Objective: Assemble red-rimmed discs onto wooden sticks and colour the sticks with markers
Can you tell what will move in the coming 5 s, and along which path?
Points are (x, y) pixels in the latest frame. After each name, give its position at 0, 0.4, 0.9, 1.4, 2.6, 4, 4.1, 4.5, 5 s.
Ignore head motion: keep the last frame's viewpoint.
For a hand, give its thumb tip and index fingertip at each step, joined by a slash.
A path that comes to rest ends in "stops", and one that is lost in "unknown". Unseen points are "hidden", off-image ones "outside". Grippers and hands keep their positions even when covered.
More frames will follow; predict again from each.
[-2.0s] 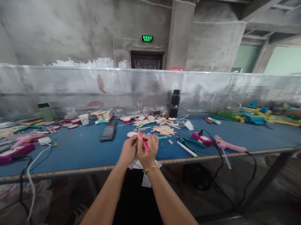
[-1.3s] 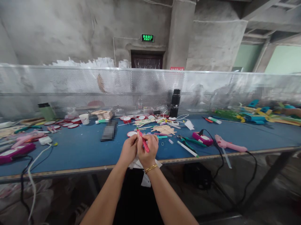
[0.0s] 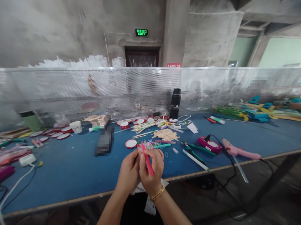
pink marker: (148, 161) (146, 162) (142, 159) (147, 160) (149, 160) (150, 160) (149, 161) stops
left hand: (143, 155)/(145, 158) (142, 156)/(142, 164) (142, 156)/(141, 164) (143, 153)/(143, 160) stops

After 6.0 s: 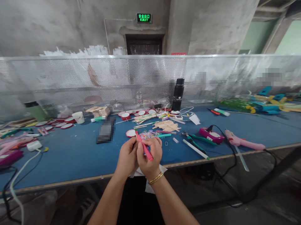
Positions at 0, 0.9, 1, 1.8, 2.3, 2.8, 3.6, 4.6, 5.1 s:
pink marker: (144, 147) (146, 147) (145, 147) (147, 148) (145, 148) (151, 142) (174, 134) (156, 143) (156, 144)
right hand: (142, 143)/(142, 144) (142, 144)/(142, 144) (142, 144)/(142, 144) (143, 144)/(143, 144) (142, 144)/(142, 144) (145, 141)/(143, 137) (169, 136)/(168, 135) (147, 146)/(147, 145) (146, 145)/(144, 146)

